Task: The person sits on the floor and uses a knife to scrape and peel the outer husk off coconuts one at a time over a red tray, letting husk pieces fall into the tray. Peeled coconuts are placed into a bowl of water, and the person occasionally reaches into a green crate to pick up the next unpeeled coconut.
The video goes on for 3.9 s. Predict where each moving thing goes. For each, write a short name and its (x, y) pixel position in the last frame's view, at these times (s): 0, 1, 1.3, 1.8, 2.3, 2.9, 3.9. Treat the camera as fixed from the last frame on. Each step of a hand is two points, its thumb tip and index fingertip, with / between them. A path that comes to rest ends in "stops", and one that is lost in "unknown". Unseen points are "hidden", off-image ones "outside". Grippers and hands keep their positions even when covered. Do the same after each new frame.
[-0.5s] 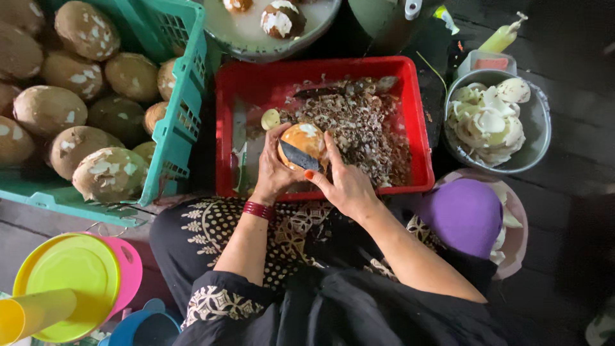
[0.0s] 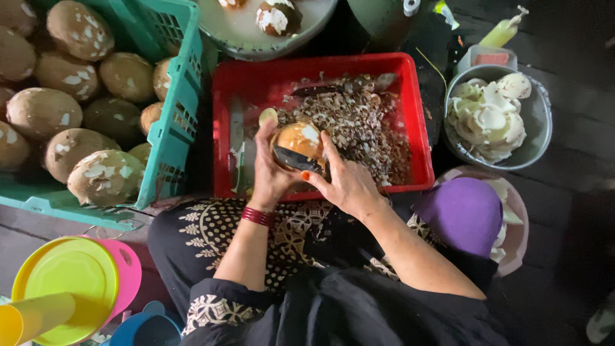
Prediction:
dark-bladed knife: (311, 166) (317, 131) (353, 183) (347, 158) (345, 184) (314, 154) (314, 120)
left hand: (316, 171)/(276, 122) (318, 172)/(297, 128) (319, 176)/(278, 128) (316, 180)/(280, 125) (311, 175)/(281, 126) (317, 173)/(291, 122) (321, 160)/(292, 109)
right hand: (307, 172)/(331, 130) (318, 137)/(328, 137) (336, 131)/(330, 136) (343, 131)/(328, 140) (331, 140)/(328, 152) (306, 165)/(329, 131) (309, 122)/(329, 105)

